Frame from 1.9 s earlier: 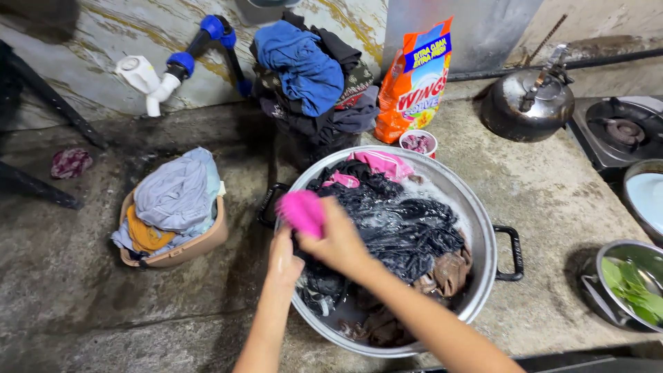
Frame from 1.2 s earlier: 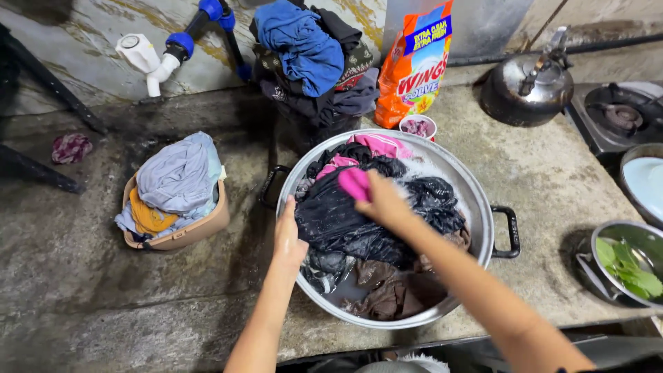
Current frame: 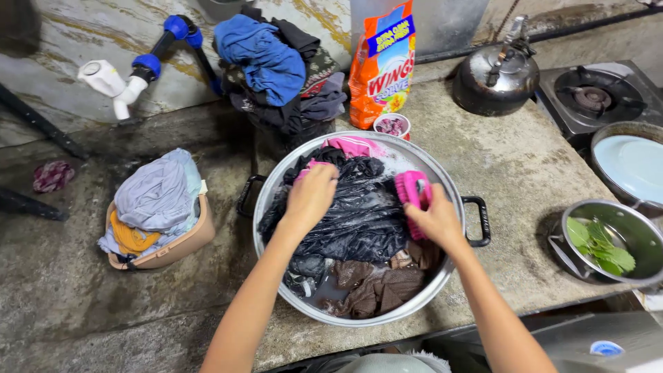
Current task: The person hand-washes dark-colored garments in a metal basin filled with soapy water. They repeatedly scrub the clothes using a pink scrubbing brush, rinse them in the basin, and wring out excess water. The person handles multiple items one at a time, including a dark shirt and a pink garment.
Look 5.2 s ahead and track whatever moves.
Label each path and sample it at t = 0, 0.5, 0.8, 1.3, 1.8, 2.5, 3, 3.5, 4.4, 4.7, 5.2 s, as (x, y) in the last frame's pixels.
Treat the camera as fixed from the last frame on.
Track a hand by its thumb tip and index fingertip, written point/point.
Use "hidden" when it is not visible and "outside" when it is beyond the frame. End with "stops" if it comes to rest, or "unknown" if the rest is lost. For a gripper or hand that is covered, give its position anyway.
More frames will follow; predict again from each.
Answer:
pink scrubbing brush: (413, 201) (427, 199) (401, 196) (447, 149) (388, 165) (326, 168) (300, 193) (280, 204) (332, 188) (367, 190) (381, 214)
wet black garment: (350, 218) (350, 213) (335, 213) (341, 177) (345, 204) (327, 222) (365, 207) (367, 208) (350, 216) (330, 210) (329, 215)
left hand: (333, 183)/(331, 177) (353, 156)/(349, 158) (285, 156)/(287, 162) (247, 97)/(257, 88) (299, 209)/(283, 202) (274, 202)/(292, 212) (265, 201)/(282, 218) (273, 211)/(281, 211) (269, 200)/(284, 213) (251, 188)/(268, 206) (286, 171)/(268, 172)
right hand: (406, 206)/(426, 197) (418, 200)/(436, 195) (396, 200)/(407, 193) (437, 156)/(459, 151) (383, 175)/(401, 161) (320, 187)/(332, 158) (308, 213)/(308, 180) (295, 224)/(296, 188) (334, 209)/(341, 177) (370, 206)/(375, 179) (374, 217)/(378, 210)

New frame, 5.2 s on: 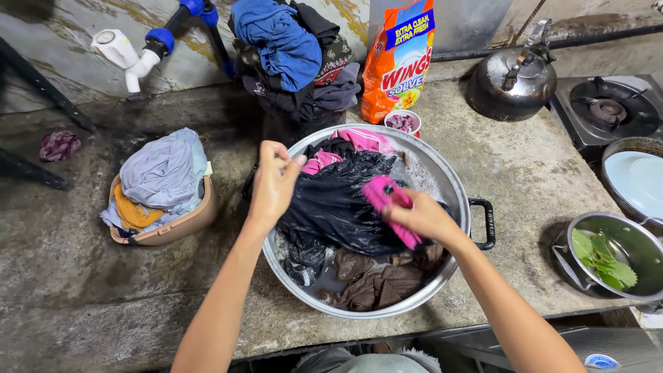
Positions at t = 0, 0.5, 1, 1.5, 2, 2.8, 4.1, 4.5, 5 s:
pink scrubbing brush: (392, 209) (371, 154) (372, 134) (465, 101) (397, 169) (288, 184) (366, 180) (334, 196) (362, 172)
wet black garment: (340, 205) (332, 205) (346, 206) (361, 136) (340, 197) (355, 197) (331, 202) (332, 215) (325, 195)
left hand: (302, 157)/(284, 156) (247, 174)/(233, 154) (346, 159)/(348, 158) (255, 15)/(308, 24) (291, 179)/(301, 184) (282, 184)/(292, 185) (281, 189)/(295, 192) (281, 204)/(293, 207) (258, 150)/(279, 143)
right hand: (385, 212)/(389, 205) (375, 138)/(358, 150) (381, 124)/(371, 136) (462, 99)/(453, 100) (389, 180)/(411, 168) (290, 206)/(300, 171) (367, 196)/(374, 170) (335, 212)/(344, 184) (361, 171)/(365, 164)

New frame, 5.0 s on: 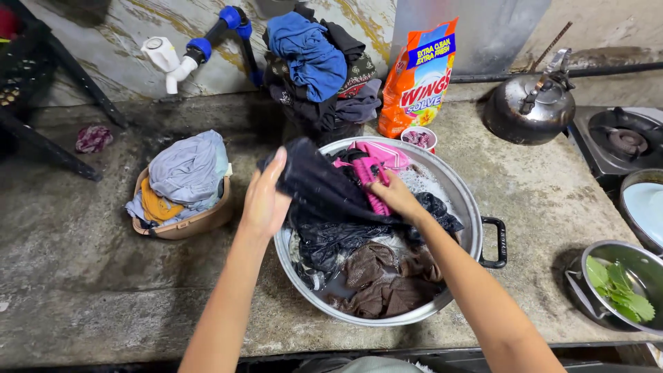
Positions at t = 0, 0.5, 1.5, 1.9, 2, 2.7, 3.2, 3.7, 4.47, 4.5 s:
pink scrubbing brush: (373, 183) (510, 93) (332, 190) (300, 205) (352, 181) (420, 216) (422, 217) (412, 173) (349, 178) (324, 191)
wet black garment: (337, 202) (399, 109) (353, 201) (373, 206) (335, 206) (377, 209) (378, 208) (357, 201) (377, 214) (394, 214)
left hand: (278, 154)/(298, 149) outside (236, 195)/(253, 197) (251, 184)/(272, 189) (245, 180)/(266, 188) (376, 205)/(367, 197) (350, 204)/(344, 217) (313, 165)/(295, 162) (301, 200)/(310, 201) (298, 201)/(306, 202)
right hand: (372, 182)/(376, 176) (513, 94)/(495, 85) (337, 207)/(346, 185) (310, 219)/(323, 197) (349, 205)/(362, 185) (418, 236)/(438, 224) (421, 234)/(441, 223) (414, 180)/(421, 172) (353, 200)/(359, 184) (335, 215)/(338, 197)

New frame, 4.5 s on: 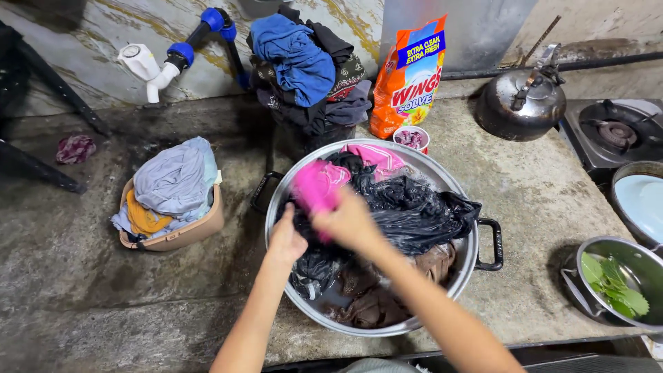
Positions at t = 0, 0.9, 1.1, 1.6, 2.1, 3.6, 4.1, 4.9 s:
pink scrubbing brush: (316, 197) (428, 173) (456, 185) (466, 188) (489, 193) (372, 179) (361, 187) (415, 236)
wet black garment: (388, 216) (361, 215) (377, 214) (377, 211) (378, 209) (338, 220) (328, 220) (368, 213)
left hand: (290, 205)/(298, 206) (301, 213)/(299, 216) (367, 194)/(353, 191) (360, 174)/(358, 177) (326, 191)/(348, 196) (292, 205)/(308, 207) (266, 192)/(283, 196) (373, 180)/(353, 182)
right hand: (328, 221)/(331, 202) (421, 192)/(442, 185) (438, 197)/(462, 199) (449, 199)/(472, 204) (470, 198)/(486, 208) (366, 204)/(380, 190) (354, 211)/(369, 194) (419, 260)/(432, 241)

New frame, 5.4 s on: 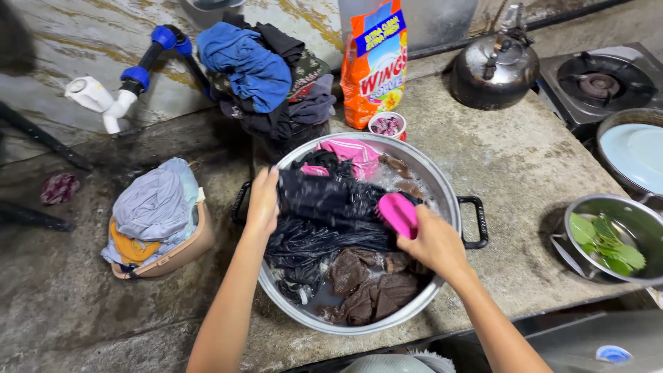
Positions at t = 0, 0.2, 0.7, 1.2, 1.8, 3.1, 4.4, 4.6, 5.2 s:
pink scrubbing brush: (399, 216) (336, 201) (301, 205) (294, 207) (309, 204) (395, 202) (326, 203) (378, 195) (397, 245)
wet black garment: (326, 212) (321, 230) (352, 226) (356, 218) (322, 229) (331, 218) (311, 232) (320, 226) (347, 221)
left hand: (277, 170)/(287, 172) (269, 203)/(281, 200) (262, 215)/(275, 212) (259, 219)/(273, 214) (265, 219)/(279, 216) (272, 184)/(288, 181) (223, 205)/(228, 220) (254, 186)/(258, 197) (345, 182)/(342, 184)
right hand: (399, 236)/(416, 219) (327, 225)/(343, 205) (302, 231)/(313, 211) (307, 227)/(321, 210) (317, 225)/(328, 207) (395, 212)/(406, 196) (334, 226)/(345, 208) (378, 223)/(391, 203) (399, 263)/(412, 244)

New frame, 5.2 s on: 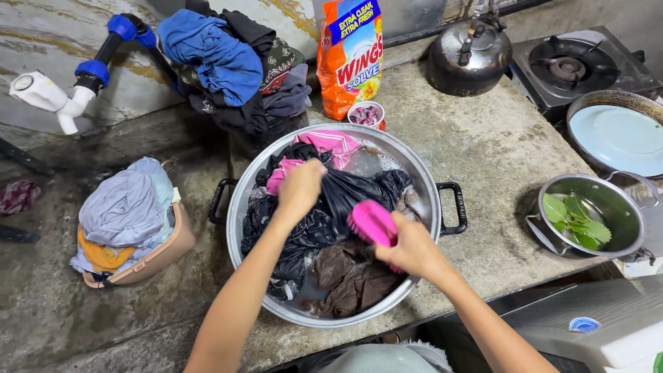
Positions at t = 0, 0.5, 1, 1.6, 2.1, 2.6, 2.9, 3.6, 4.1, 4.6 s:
pink scrubbing brush: (375, 227) (328, 168) (305, 176) (343, 178) (374, 31) (361, 158) (352, 141) (267, 195) (385, 175) (327, 196)
wet black garment: (326, 207) (291, 216) (290, 224) (293, 200) (284, 149) (314, 202) (314, 197) (310, 193) (306, 209) (314, 218)
left hand: (322, 168)/(319, 170) (223, 209)/(239, 206) (221, 210)/(241, 209) (224, 154)/(225, 164) (99, 33)/(113, 52) (281, 214)/(277, 213) (259, 195)/(270, 191) (208, 205)/(231, 203) (373, 278)/(361, 262) (290, 205)/(286, 195)
right hand: (377, 244)/(390, 226) (317, 192)/(334, 177) (303, 200)/(316, 181) (349, 196)/(361, 175) (374, 48)/(386, 43) (363, 167)/(375, 152) (342, 165)/(358, 153) (291, 210)/(297, 191) (380, 180)/(398, 163) (327, 194)/(341, 190)

